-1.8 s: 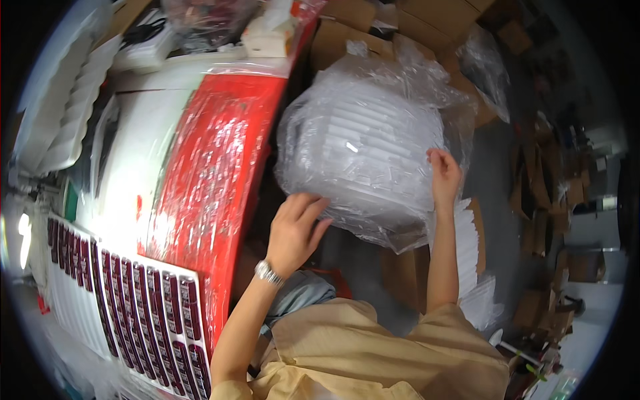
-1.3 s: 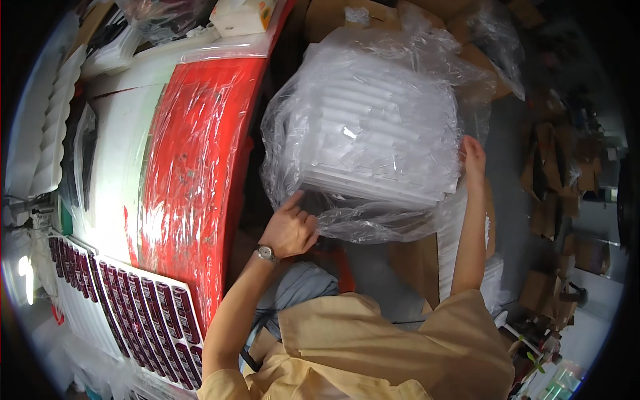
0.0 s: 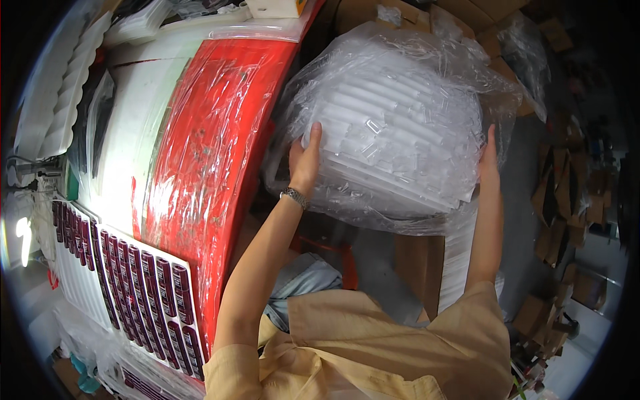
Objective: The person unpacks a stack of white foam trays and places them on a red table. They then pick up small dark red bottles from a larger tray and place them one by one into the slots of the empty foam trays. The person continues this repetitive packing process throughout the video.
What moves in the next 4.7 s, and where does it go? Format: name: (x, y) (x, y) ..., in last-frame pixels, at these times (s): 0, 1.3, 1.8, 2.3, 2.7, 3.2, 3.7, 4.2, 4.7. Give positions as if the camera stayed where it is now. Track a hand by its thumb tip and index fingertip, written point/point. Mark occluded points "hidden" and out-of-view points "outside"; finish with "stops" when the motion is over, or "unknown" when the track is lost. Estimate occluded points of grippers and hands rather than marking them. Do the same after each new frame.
stack of white foam trays with clear caps: (392, 128) (399, 146) (414, 166) (437, 185) (317, 132) (139, 142) (165, 115) (129, 172) (129, 172)
left hand: (319, 125)/(306, 133) (323, 139)/(318, 137) (324, 172)/(319, 160) (317, 207)/(315, 177) (131, 195)/(153, 160) (86, 179)/(99, 163) (112, 159)/(119, 158) (75, 280)/(84, 261) (177, 364)/(167, 363)
right hand: (492, 123)/(462, 131) (498, 142)/(482, 140) (527, 176)/(511, 166) (564, 206)/(546, 192) (586, 134)/(552, 110) (245, 21)/(220, 35) (262, 37)/(253, 45) (203, 58)/(203, 33) (119, 51)/(118, 41)

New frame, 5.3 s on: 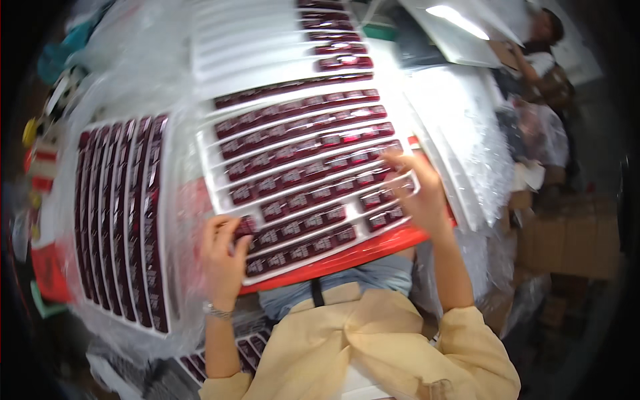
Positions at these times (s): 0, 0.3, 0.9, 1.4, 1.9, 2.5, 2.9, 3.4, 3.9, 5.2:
small dark red bottle: (245, 227) (251, 213) stops
small dark red bottle: (334, 214) (334, 214) (349, 209) (351, 208) stops
small dark red bottle: (344, 235) (344, 235) (344, 235) (351, 236) (358, 236) (361, 229) stops
small dark red bottle: (312, 222) (312, 222) (312, 222) (312, 222) (312, 222) (315, 218) (337, 217) (332, 216) stops
small dark red bottle: (322, 244) (322, 244) (322, 244) (322, 244) (322, 244) (322, 244) (322, 244) (322, 244) (344, 246) (339, 236)
small dark red bottle: hidden hidden hidden hidden hidden hidden hidden hidden (296, 227) (311, 223)
left hand: (245, 238)/(238, 219) (255, 225)/(247, 206) (355, 221)/(345, 201) (346, 217)/(343, 199) (357, 249)/(351, 229) (320, 231)/(313, 210) (339, 227)/(330, 208) (333, 236)/(326, 220) (349, 255)/(340, 234) (316, 234)/(308, 218)
right hand: (382, 185)/(388, 157) (447, 125)/(453, 113) (378, 190)/(386, 173) (439, 197)/(434, 181) (372, 234)/(379, 220) (458, 147)/(459, 134) (385, 178)/(376, 163) (388, 186)/(373, 178) (360, 256)/(345, 227) (396, 144)/(378, 162)

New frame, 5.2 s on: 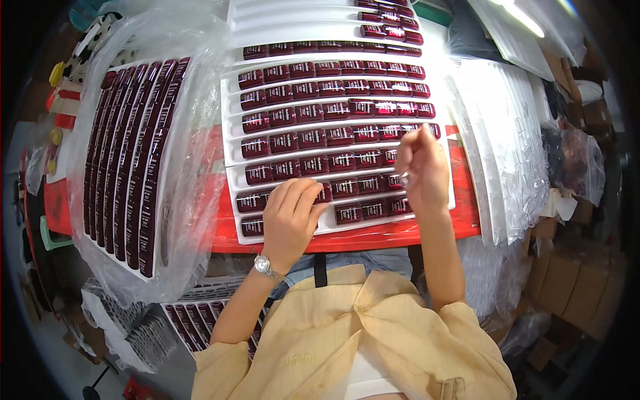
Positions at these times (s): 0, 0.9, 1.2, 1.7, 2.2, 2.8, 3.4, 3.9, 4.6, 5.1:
small dark red bottle: hidden (274, 196) (277, 197) (293, 196) (320, 191) (320, 191) (320, 191) (320, 191) (320, 191) hidden
small dark red bottle: hidden hidden (283, 223) (282, 222) (280, 222) (297, 220) stops
small dark red bottle: hidden (250, 201) (250, 201) (250, 201) (250, 201) (250, 201) (257, 201) (303, 232) (262, 201) (262, 201)
left hand: (325, 206)/(319, 187) (310, 227)/(303, 204) (279, 208)/(273, 184) (294, 212)/(286, 191) (289, 236)/(280, 214) (275, 218)/(267, 197) (260, 210)/(254, 193) (297, 237)/(301, 216) (278, 243)/(267, 221) (278, 238)/(269, 218)
right hand: (428, 126)/(405, 141) (472, 89)/(478, 86) (494, 88)/(492, 82) (310, 199)/(307, 180) (342, 197)/(344, 191) (459, 148)/(457, 140) (451, 140)/(445, 135) (368, 213)/(352, 194) (397, 185)/(401, 183) (402, 142)/(389, 132)

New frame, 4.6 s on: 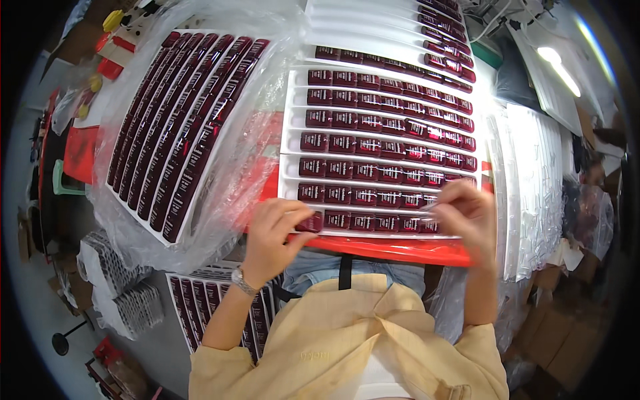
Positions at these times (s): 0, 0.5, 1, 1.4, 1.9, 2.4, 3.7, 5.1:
white tray full of dark red bottles: (178, 130) (178, 130) (178, 130) (191, 134) (171, 128) (359, 141) (379, 161) (379, 161)
small dark red bottle: (309, 221) (303, 218) (294, 218) hidden hidden hidden hidden hidden
handful of dark red bottles: hidden hidden hidden hidden hidden hidden (473, 108) (482, 154)
left hand: (314, 238)/(311, 214) (314, 233)/(312, 212) (311, 239)/(303, 215) (125, 194)/(132, 188) (95, 170)/(94, 169) (211, 81)/(209, 71) (450, 116)/(461, 97) (491, 157)/(490, 150)
right hand: (440, 205)/(443, 204) (450, 168)/(440, 156) (267, 90)/(267, 85) (269, 47)/(286, 41) (244, 23)/(252, 17) (510, 184)/(515, 165) (537, 158)/(539, 151) (519, 177)/(523, 161)

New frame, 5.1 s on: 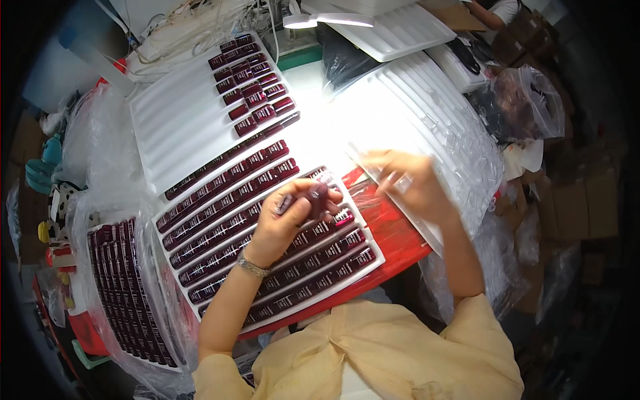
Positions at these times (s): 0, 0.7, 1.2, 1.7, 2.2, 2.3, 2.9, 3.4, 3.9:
handful of dark red bottles: (308, 200) (297, 184) (288, 192) (320, 176) (291, 201) (279, 198) (224, 118) (219, 113) (219, 114)
left hand: (312, 201)/(322, 181) (322, 188)/(308, 167) (317, 196)/(298, 175) (326, 183)/(319, 165) (328, 203)/(307, 183) (313, 199)/(293, 179) (237, 136)/(224, 103) (217, 104)/(205, 100) (238, 150)/(235, 142)
right hand: (376, 175)/(371, 154) (355, 134)/(353, 120) (313, 148)/(304, 116) (410, 120)/(406, 109) (331, 193)/(331, 167) (320, 208)/(317, 176) (360, 196)/(355, 191) (390, 195)/(386, 189) (470, 127)/(467, 124)

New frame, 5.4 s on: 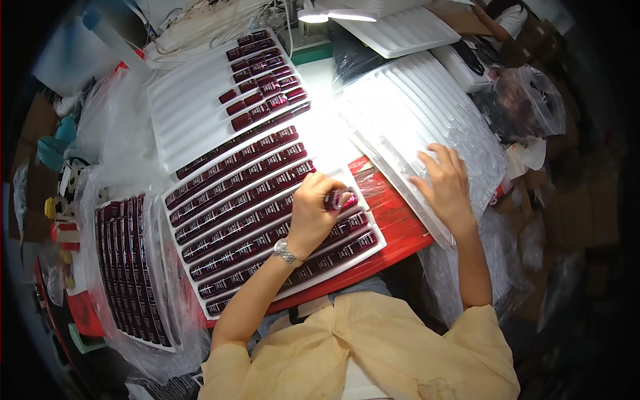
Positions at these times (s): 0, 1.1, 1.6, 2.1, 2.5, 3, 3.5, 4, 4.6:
handful of dark red bottles: (336, 199) (359, 227) (262, 159) (211, 63) (212, 71) (210, 67) (209, 66) (220, 70) (220, 70)
left hand: (351, 202)/(339, 186) (356, 228)/(357, 213) (294, 170)/(279, 152) (229, 82)/(221, 62) (232, 89)/(205, 77) (219, 64)/(215, 59) (212, 67)/(198, 64) (205, 80)/(199, 89) (296, 115)/(291, 103)
right hand: (411, 179)/(416, 160) (411, 171)/(418, 165) (363, 198)/(359, 184) (378, 199)/(376, 206) (374, 196)/(372, 201) (374, 197)/(372, 202) (373, 199)/(372, 203) (391, 192)/(390, 195) (440, 156)/(444, 154)

